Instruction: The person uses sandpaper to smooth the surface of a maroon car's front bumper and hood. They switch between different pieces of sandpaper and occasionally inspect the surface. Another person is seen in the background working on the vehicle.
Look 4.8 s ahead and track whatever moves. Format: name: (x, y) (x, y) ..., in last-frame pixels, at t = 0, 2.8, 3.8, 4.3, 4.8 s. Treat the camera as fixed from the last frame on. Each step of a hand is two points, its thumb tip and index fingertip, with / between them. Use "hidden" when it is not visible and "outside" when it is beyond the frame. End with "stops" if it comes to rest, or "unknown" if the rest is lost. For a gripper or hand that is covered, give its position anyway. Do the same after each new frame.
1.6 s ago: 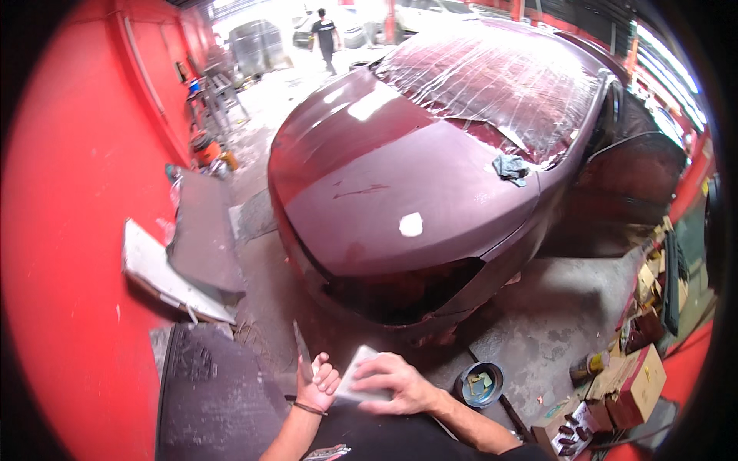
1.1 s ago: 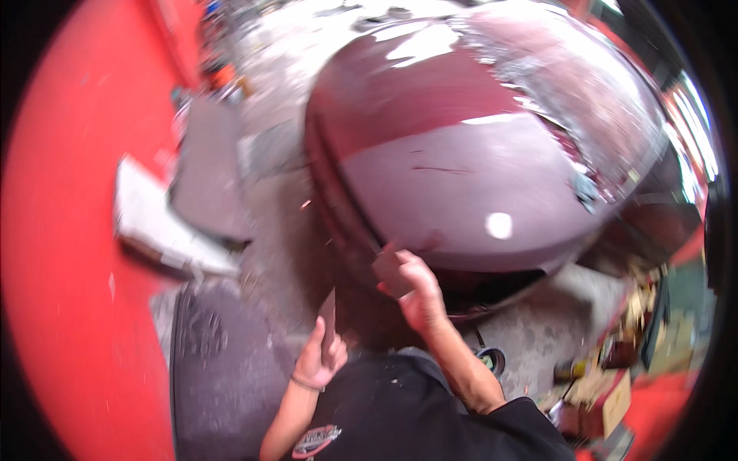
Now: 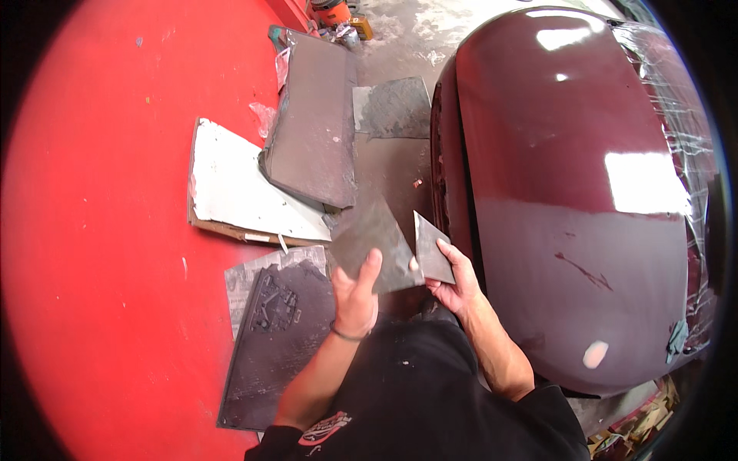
dark metal putty spreader: (375, 245) (312, 213) (423, 55) (395, 39) (378, 38)
light metal putty spreader: (434, 248) hidden (460, 93) (435, 53) (411, 43)
left hand: (372, 253)/(368, 235) (304, 211)/(305, 222) (418, 67)/(438, 56) (395, 47)/(417, 35) (381, 45)/(402, 35)

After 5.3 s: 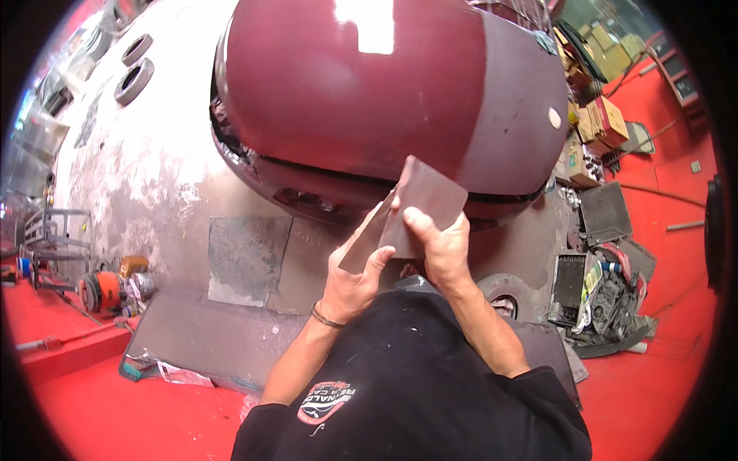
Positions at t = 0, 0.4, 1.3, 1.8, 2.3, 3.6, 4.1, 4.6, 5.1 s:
dark metal putty spreader: (369, 239) (452, 242) (580, 245) (605, 232) (602, 234) (593, 262) (604, 263) (609, 250) (590, 247)
light metal putty spreader: (422, 207) (496, 228) (594, 279) (613, 251) (612, 233) (597, 248) (609, 251) (615, 237) (591, 233)
folded yellow-green newspaper: (592, 280) (592, 280) (592, 280) (592, 280) (592, 280) (593, 275) (591, 279) (615, 275) (615, 275)
left hand: (392, 246)/(385, 206) (459, 257)/(465, 234) (582, 245)/(578, 238) (608, 241)/(606, 238) (609, 229)/(601, 230) (597, 255)/(591, 256) (608, 256)/(605, 256) (614, 243)/(609, 242) (594, 240)/(588, 238)
right hand: (410, 213)/(410, 191) (491, 228)/(488, 212) (597, 279)/(595, 273) (611, 247)/(614, 248) (612, 249)/(607, 254) (579, 287)/(578, 289) (577, 293)/(578, 297) (604, 273)/(606, 279) (609, 268)/(616, 272)

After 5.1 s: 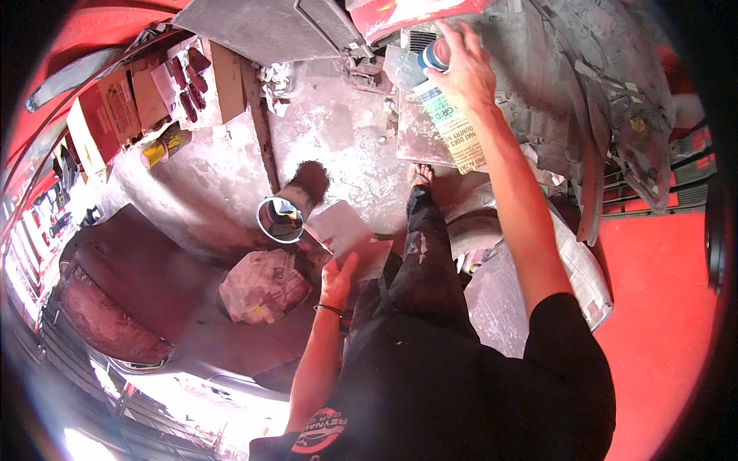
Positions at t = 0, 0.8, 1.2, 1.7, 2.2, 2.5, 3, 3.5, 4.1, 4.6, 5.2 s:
dark metal putty spreader: (371, 259) (352, 278) (356, 270) (353, 270) (344, 275) (348, 288) (356, 291) (354, 293) (354, 291) (359, 297) (363, 299)
light metal putty spreader: (339, 229) (314, 258) (315, 248) (317, 238) (308, 249) (313, 266) (320, 270) (319, 271) (319, 265) (325, 274) (325, 281)
folded yellow-green newspaper: (452, 127) (452, 127) (452, 127) (453, 120) (440, 131) (433, 140) (439, 144) (439, 144) (442, 149) (445, 149) (456, 136)
blue tumbler with red-topped lid: (435, 58) (417, 136) (423, 139) stops
left hand: (354, 257)/(353, 247) (331, 278)/(333, 271) (331, 271)/(333, 265) (333, 263)/(335, 257) (325, 272)/(326, 266) (329, 286)/(329, 282) (338, 291)/(341, 287) (335, 291)/(338, 285) (334, 288)/(336, 280) (341, 296)/(346, 290) (344, 299)/(351, 294)
right hand: (433, 67)/(447, 28) (411, 151)/(411, 119) (449, 144)/(468, 123) (465, 144)/(471, 154) (454, 151)/(475, 140) (449, 148)/(472, 134) (449, 143)/(468, 133) (446, 145)/(470, 134) (441, 142)/(471, 133) (449, 145)/(471, 131) (478, 179)/(492, 170)

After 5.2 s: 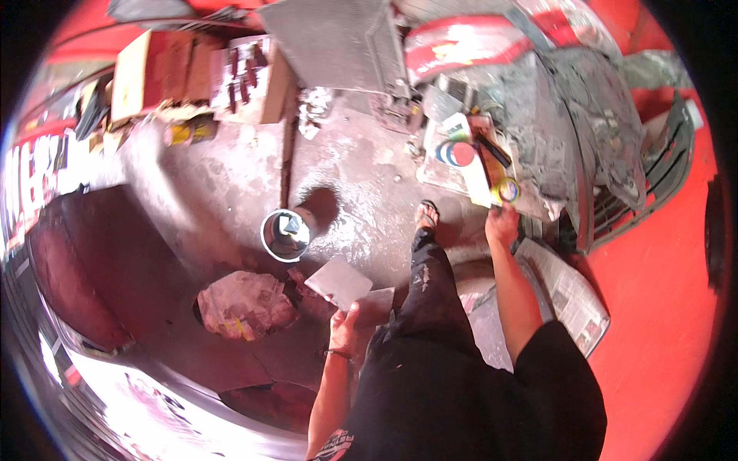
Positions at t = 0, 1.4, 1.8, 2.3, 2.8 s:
dark metal putty spreader: (375, 308) (264, 402) (264, 392) (264, 389) (231, 458)
light metal putty spreader: (338, 284) (202, 362) (221, 384) (241, 379) (187, 327)
left hand: (356, 305)/(361, 303) (266, 412)/(266, 397) (260, 399)/(260, 387) (257, 393)/(261, 383) outside/(225, 459)
right hand: (488, 209)/(499, 202) (184, 358)/(188, 356) (219, 383)/(209, 376) (245, 386)/(241, 379) (158, 329)/(148, 301)

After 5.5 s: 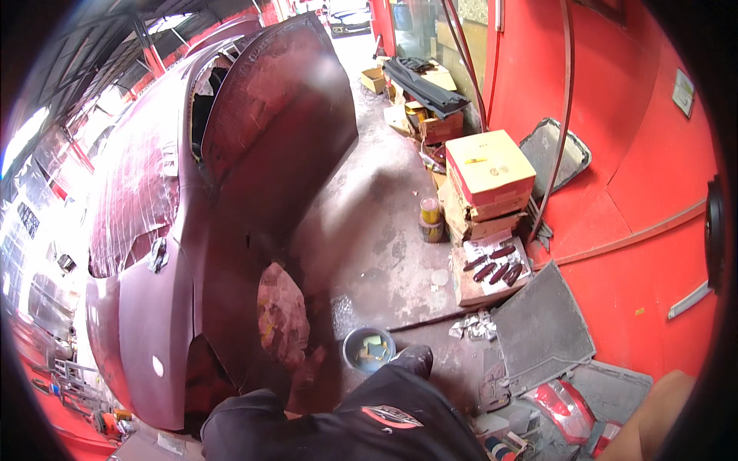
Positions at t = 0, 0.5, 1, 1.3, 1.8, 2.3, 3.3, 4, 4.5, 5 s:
dark metal putty spreader: hidden (382, 268) (447, 271) (433, 293) (374, 364) (369, 402) (394, 299) (377, 343) (351, 438) (369, 433)
light metal putty spreader: hidden (477, 294) (474, 280) (446, 278) (396, 360) (400, 414) (431, 298) (403, 314) (351, 398) (353, 424)
left hand: (319, 402)/(321, 401) (379, 270)/(373, 267) (445, 278)/(438, 266) (438, 295)/(426, 281) (385, 377)/(374, 370) (379, 416)/(373, 410) (412, 299)/(410, 303) (385, 340)/(371, 325) (360, 431)/(342, 424) (370, 442)/(346, 434)

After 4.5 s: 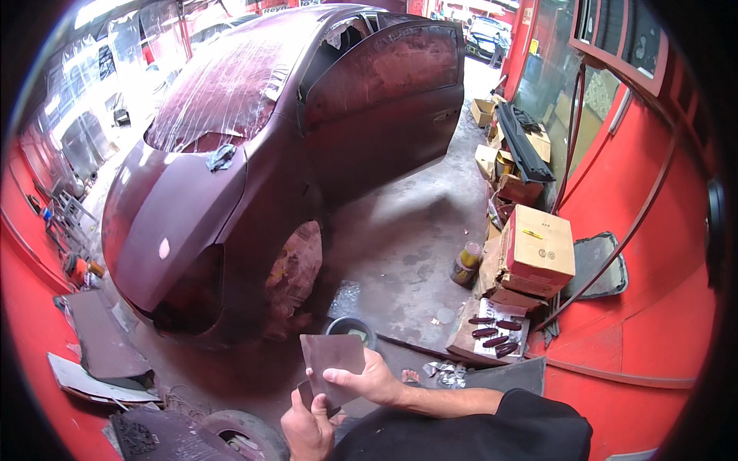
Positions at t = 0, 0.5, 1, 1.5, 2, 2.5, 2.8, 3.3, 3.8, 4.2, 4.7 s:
dark metal putty spreader: (311, 398) (326, 402) (338, 406) (349, 409) (349, 410) (388, 369) (360, 404) (265, 460) (254, 454) (245, 450) (234, 444)
light metal putty spreader: (333, 365) (320, 387) (355, 376) (390, 379) (395, 359) (410, 326) (383, 367) (275, 441) (254, 451) (255, 452) (241, 422)
left hand: (323, 396)/(311, 382) (323, 410)/(306, 393) (355, 395)/(336, 376) (375, 416)/(363, 404) (364, 414)/(351, 401) (394, 375)/(382, 356) (376, 396)/(359, 372) (292, 460)/(288, 451) outside/(267, 459) outside/(266, 459) (255, 452)/(252, 435)
right hand: (330, 372)/(325, 354) (321, 395)/(316, 372) (355, 381)/(342, 364) (392, 374)/(367, 372) (393, 354)/(370, 354) (405, 325)/(395, 316) (377, 377)/(369, 365) (275, 452)/(271, 439) (256, 459)/(257, 443) (254, 460)/(255, 445) (238, 432)/(234, 416)

